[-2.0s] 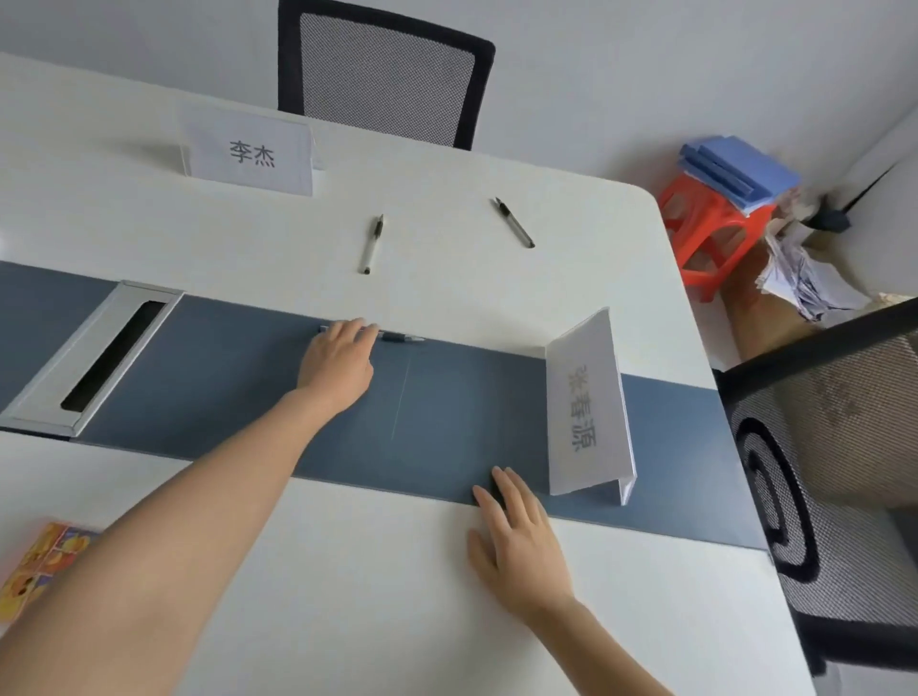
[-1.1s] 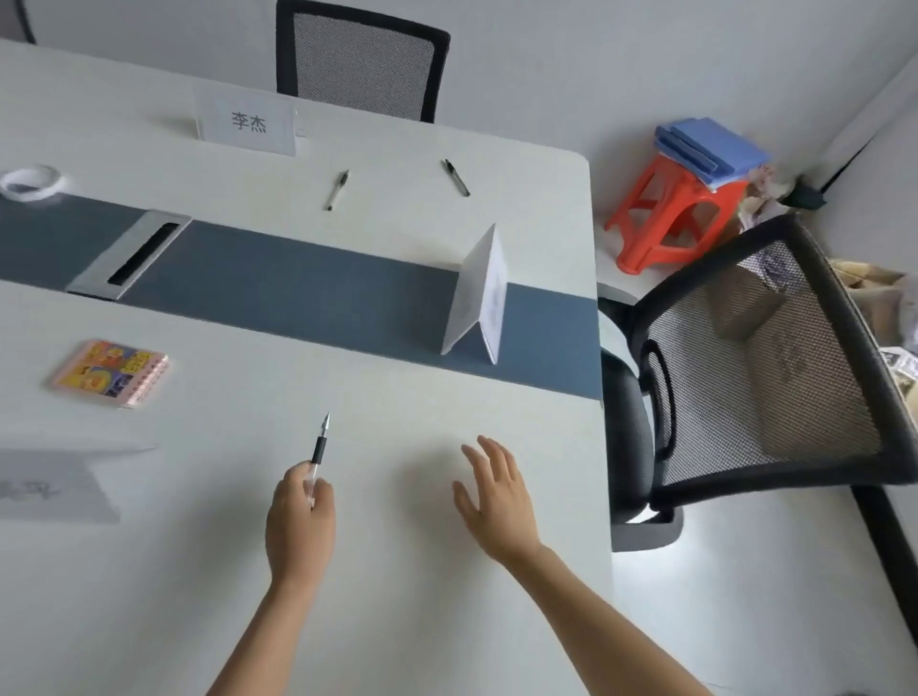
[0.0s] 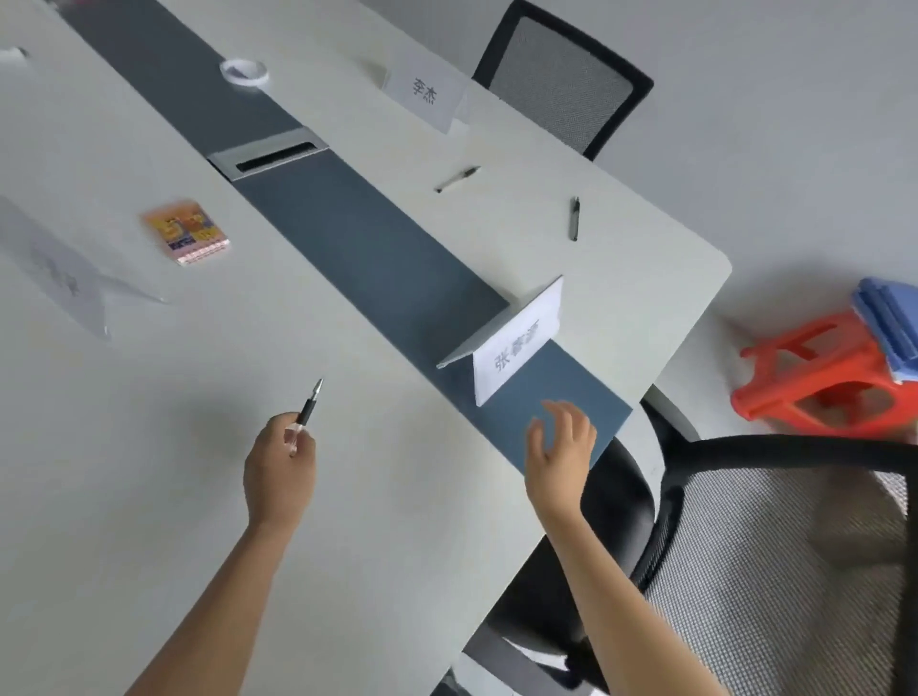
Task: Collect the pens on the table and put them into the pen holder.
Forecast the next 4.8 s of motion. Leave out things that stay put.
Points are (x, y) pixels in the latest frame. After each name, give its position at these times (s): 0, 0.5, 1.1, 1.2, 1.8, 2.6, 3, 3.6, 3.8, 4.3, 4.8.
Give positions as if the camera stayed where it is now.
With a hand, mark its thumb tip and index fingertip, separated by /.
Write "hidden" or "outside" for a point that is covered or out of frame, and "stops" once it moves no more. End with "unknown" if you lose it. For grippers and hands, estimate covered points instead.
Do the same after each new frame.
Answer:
clear pen with black grip: (303, 418) (324, 367) (324, 327) (324, 326) (323, 323) (254, 418) outside hidden hidden hidden hidden
clear pen with black grip: (575, 218) (575, 218) (574, 211) (573, 212) (455, 174) (400, 278) (187, 586) outside outside outside outside
clear pen with black grip: (458, 179) (458, 179) (458, 179) (458, 179) (458, 177) (397, 282) (279, 488) outside outside outside outside
left hand: (296, 429)/(299, 416) (316, 382)/(317, 374) (320, 334)/(315, 337) (319, 333)/(312, 333) (319, 333)/(313, 326) (253, 432)/(255, 424) outside unknown
right hand: (534, 417)/(538, 403) (584, 256)/(588, 253) (558, 215)/(578, 223) (562, 214)/(581, 220) (450, 174)/(468, 176) (418, 285)/(416, 285) (215, 600)/(194, 601) outside outside outside outside

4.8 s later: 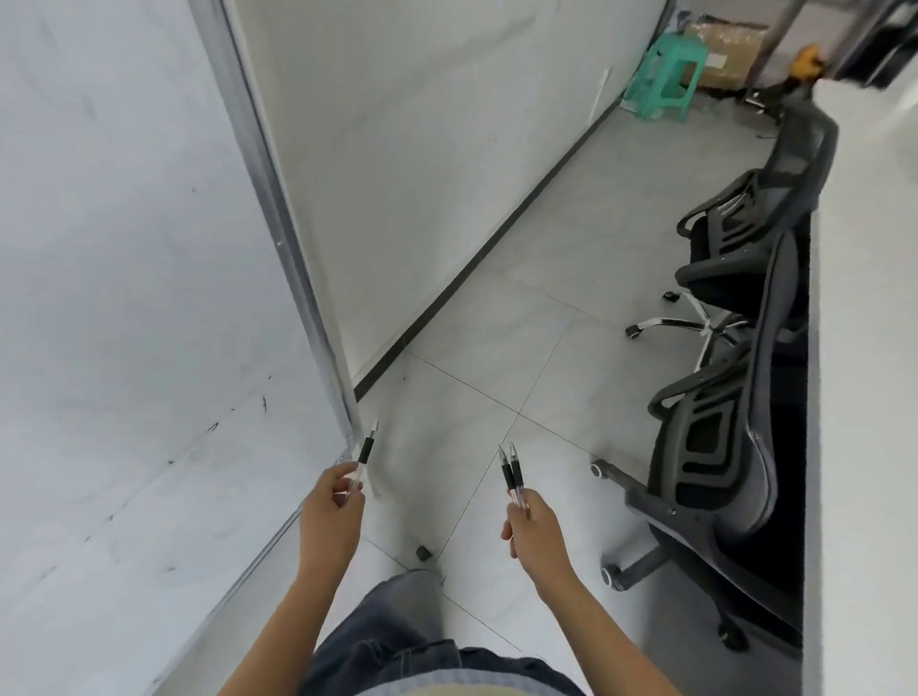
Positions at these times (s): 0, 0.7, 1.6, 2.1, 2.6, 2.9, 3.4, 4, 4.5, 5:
clear pen with black grip: (361, 464) (506, 259) (497, 124) (559, 99) (582, 78) (598, 40) (644, 37) (666, 29) (687, 9) (708, 0)
clear pen with black grip: (521, 488) (614, 280) (593, 166) (653, 152) (655, 109) (661, 75) (703, 72) (721, 59) (730, 37) (755, 28)
clear pen with black grip: (512, 491) (608, 275) (588, 160) (649, 146) (652, 104) hidden hidden hidden hidden hidden
left hand: (357, 485)/(362, 463) (505, 266)/(509, 256) (498, 124)/(500, 121) (558, 99)/(560, 97) (584, 74)/(582, 75) (599, 39)/(599, 38) (644, 34)/(645, 34) (669, 26)/(667, 28) (689, 6)/(688, 8) outside
right hand: (513, 508)/(499, 504) (608, 276)/(602, 274) (588, 154)/(580, 154) (649, 140)/(641, 141) (651, 102)/(652, 98) (658, 69)/(658, 63) (701, 65)/(698, 61) (724, 49)/(719, 48) (733, 26)/(729, 28) (757, 19)/(753, 21)

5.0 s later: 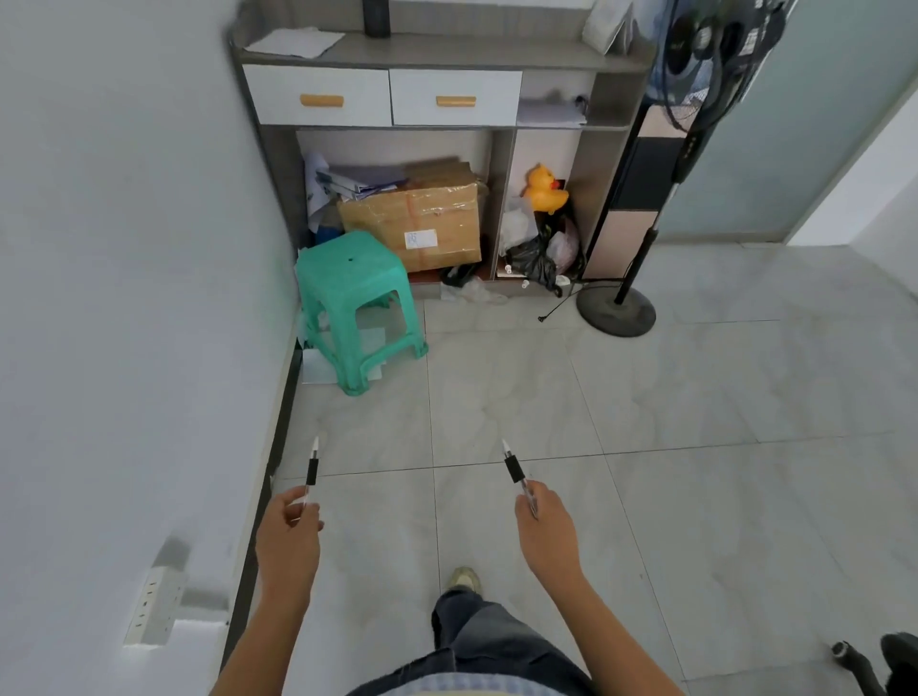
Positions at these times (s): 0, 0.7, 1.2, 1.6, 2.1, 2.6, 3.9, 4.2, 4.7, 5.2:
clear pen with black grip: (310, 485) (407, 288) (433, 196) (429, 135) (398, 60) outside (376, 1) (376, 1) (376, 1) hidden
clear pen with black grip: (522, 482) (531, 306) (528, 224) (514, 139) (474, 23) outside (380, 5) (380, 5) (380, 5) hidden
clear pen with black grip: hidden hidden hidden hidden (470, 24) outside (375, 2) (375, 2) (375, 2) hidden
left hand: (313, 503)/(311, 485) (412, 291)/(409, 285) (434, 193)/(434, 190) (431, 132)/(431, 133) (400, 63)/(401, 60) outside outside (373, 10)/(373, 7) (418, 49)/(414, 48) (556, 106)/(555, 114)
right hand: (522, 493)/(512, 494) (531, 299)/(526, 302) (524, 214)/(520, 215) (513, 134)/(514, 129) (471, 21)/(469, 20) outside outside (421, 25)/(424, 27) (462, 49)/(464, 58) (583, 150)/(594, 155)

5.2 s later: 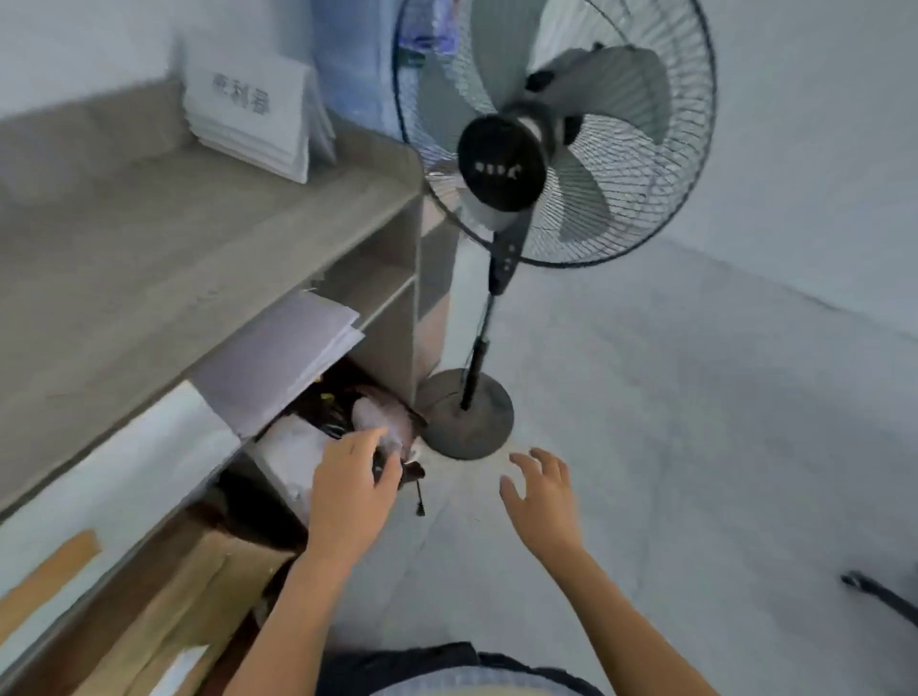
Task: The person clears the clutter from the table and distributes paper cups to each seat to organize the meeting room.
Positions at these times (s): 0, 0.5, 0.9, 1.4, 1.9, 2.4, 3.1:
left hand: (399, 447)/(384, 433) (652, 501)/(646, 498) (841, 457)/(838, 466) outside outside outside outside
right hand: (506, 471)/(514, 450) (775, 611)/(776, 601) outside outside outside outside outside

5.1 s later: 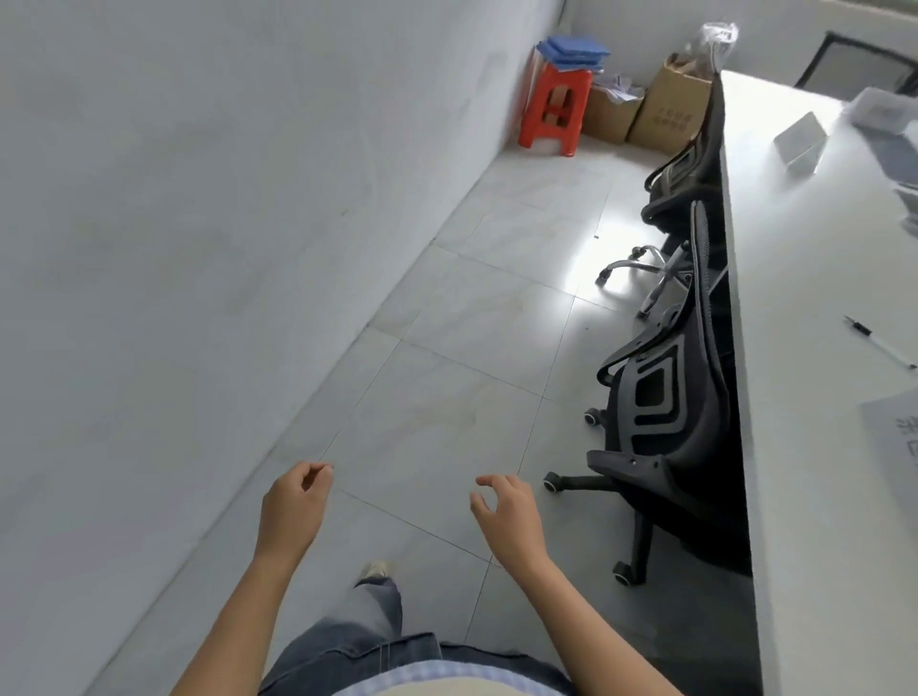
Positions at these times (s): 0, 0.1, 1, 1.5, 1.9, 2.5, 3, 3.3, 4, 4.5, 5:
clear pen with black grip: (879, 343) (879, 343) (879, 343) (879, 343) (879, 343) (879, 343) (875, 339) (857, 338) outside outside outside
left hand: (328, 465)/(339, 470) (318, 406)/(328, 409) (482, 219)/(487, 223) (570, 189)/(574, 193) (648, 143)/(652, 148) (747, 172)/(745, 179) (783, 204)/(790, 208) (817, 218)/(828, 224) (866, 225)/(862, 240) (857, 233)/(856, 242) (872, 229)/(862, 237)
right hand: (477, 485)/(479, 470) (466, 448)/(471, 435) (563, 257)/(565, 257) (638, 186)/(641, 185) (762, 147)/(768, 151) (829, 283)/(842, 296) (870, 330)/(867, 319) (857, 322)/(856, 328) outside outside outside

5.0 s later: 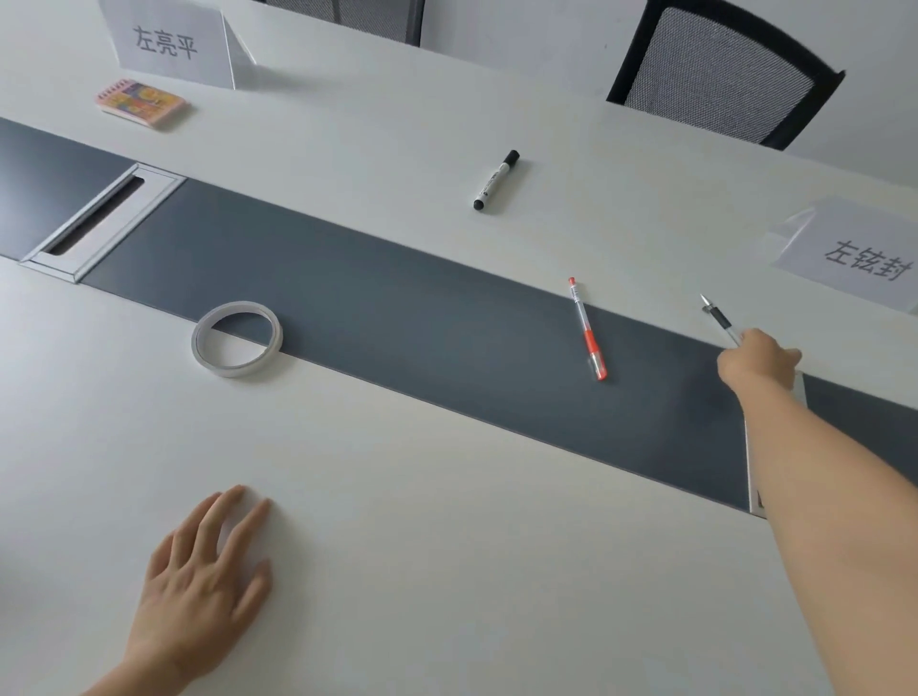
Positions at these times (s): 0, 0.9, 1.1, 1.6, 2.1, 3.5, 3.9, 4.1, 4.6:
clear pen with black grip: (736, 337) (693, 443) (692, 444) (689, 442) (695, 477) outside outside hidden hidden
translucent grey pen: (724, 388) (690, 457) (690, 455) (687, 453) (692, 476) hidden hidden hidden hidden
red pen: (588, 329) (588, 329) (588, 329) (586, 328) (322, 519) outside outside hidden hidden
left hand: (267, 541)/(258, 502) (287, 543)/(277, 509) (438, 441)/(434, 426) (558, 340)/(601, 334) (313, 537)/(307, 535) outside outside unknown
right hand: (745, 362)/(747, 353) (689, 469)/(691, 472) (692, 469)/(690, 471) (683, 468)/(676, 461) (686, 482)/(680, 475) outside unknown

